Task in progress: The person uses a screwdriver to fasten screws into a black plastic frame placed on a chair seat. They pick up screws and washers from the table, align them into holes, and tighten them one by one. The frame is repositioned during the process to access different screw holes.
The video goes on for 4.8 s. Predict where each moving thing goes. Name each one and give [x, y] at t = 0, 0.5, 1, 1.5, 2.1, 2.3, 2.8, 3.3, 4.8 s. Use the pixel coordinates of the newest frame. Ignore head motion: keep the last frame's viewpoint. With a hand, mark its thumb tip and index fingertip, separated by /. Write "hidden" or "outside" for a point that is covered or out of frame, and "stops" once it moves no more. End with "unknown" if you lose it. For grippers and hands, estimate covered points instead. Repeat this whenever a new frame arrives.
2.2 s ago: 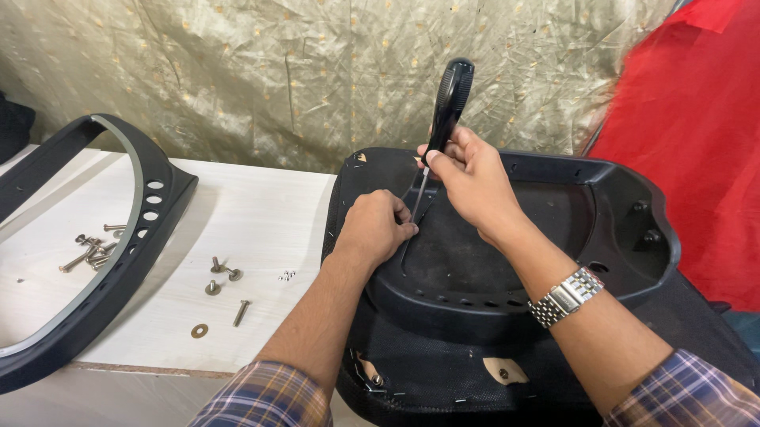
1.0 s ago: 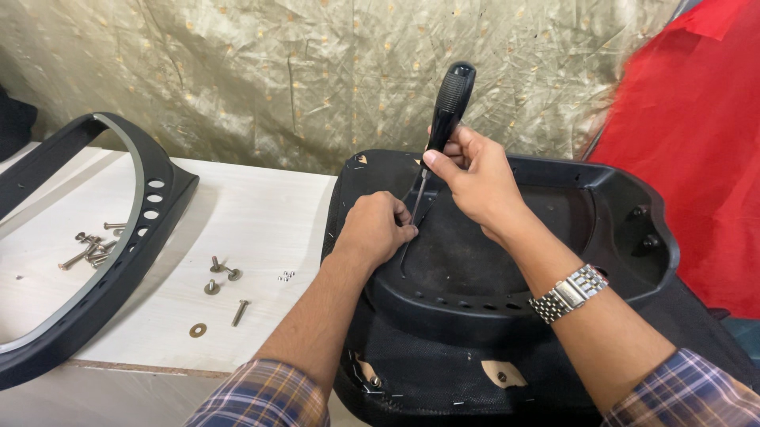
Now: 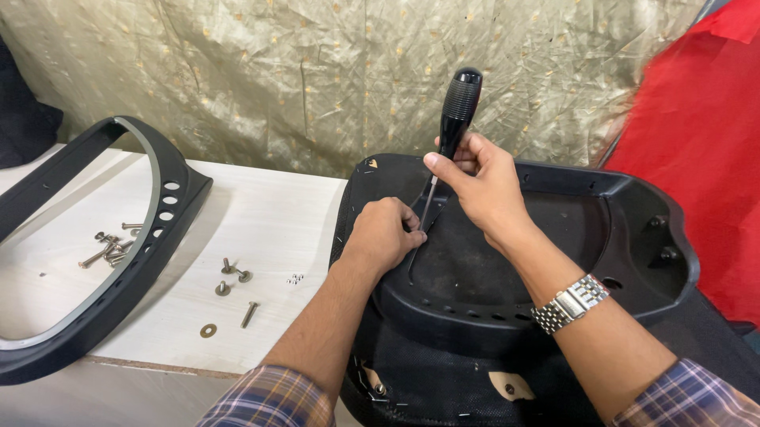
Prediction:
black-handled screwdriver: [448, 142] [447, 144] [455, 153] [455, 151] [498, 157] [493, 209] [488, 247] [573, 249] [573, 249]
left hand: [421, 240]/[413, 234] [420, 240]/[412, 236] [423, 256]/[406, 206] [420, 265]/[400, 209] [420, 261]/[401, 210] [421, 261]/[400, 209] [421, 258]/[398, 207] [425, 254]/[391, 215] [408, 230]/[389, 228]
right hand: [430, 161]/[437, 150] [438, 156]/[435, 140] [442, 164]/[440, 137] [442, 161]/[438, 144] [479, 163]/[479, 158] [484, 193]/[491, 206] [471, 238]/[492, 247] [436, 224]/[428, 235] [422, 236]/[424, 251]

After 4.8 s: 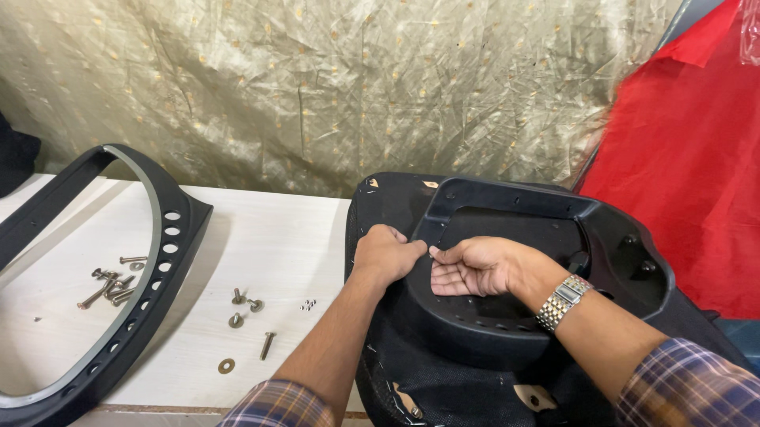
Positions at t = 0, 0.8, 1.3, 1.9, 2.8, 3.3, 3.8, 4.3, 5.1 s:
left hand: [423, 247]/[401, 245] [428, 252]/[429, 250] [427, 248]/[427, 247] [435, 265]/[429, 247] [437, 265]/[431, 246] [437, 267]/[431, 246] [432, 264]/[429, 250] [434, 265]/[428, 250] [432, 252]/[421, 245]
right hand: [432, 251]/[435, 266] [442, 253]/[436, 264] [442, 254]/[434, 265] [442, 259]/[434, 266] [441, 258]/[436, 266] [440, 258]/[434, 264] [441, 255]/[431, 262] [441, 254]/[431, 261] [437, 252]/[434, 251]

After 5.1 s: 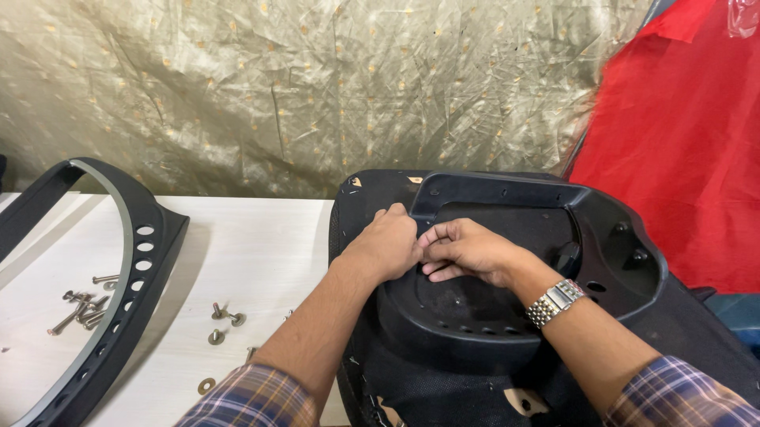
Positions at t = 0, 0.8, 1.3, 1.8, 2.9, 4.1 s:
small screw: hidden hidden [416, 235] [414, 228] hidden [299, 309]
left hand: [417, 251]/[407, 245] [410, 246]/[408, 247] [413, 239]/[409, 235] [410, 223]/[410, 227] [277, 303]/[286, 306] [293, 316]/[292, 306]
right hand: [422, 252]/[420, 250] [423, 252]/[423, 250] [424, 227]/[418, 235] [423, 228]/[416, 238] [418, 241]/[413, 245] [418, 241]/[413, 245]

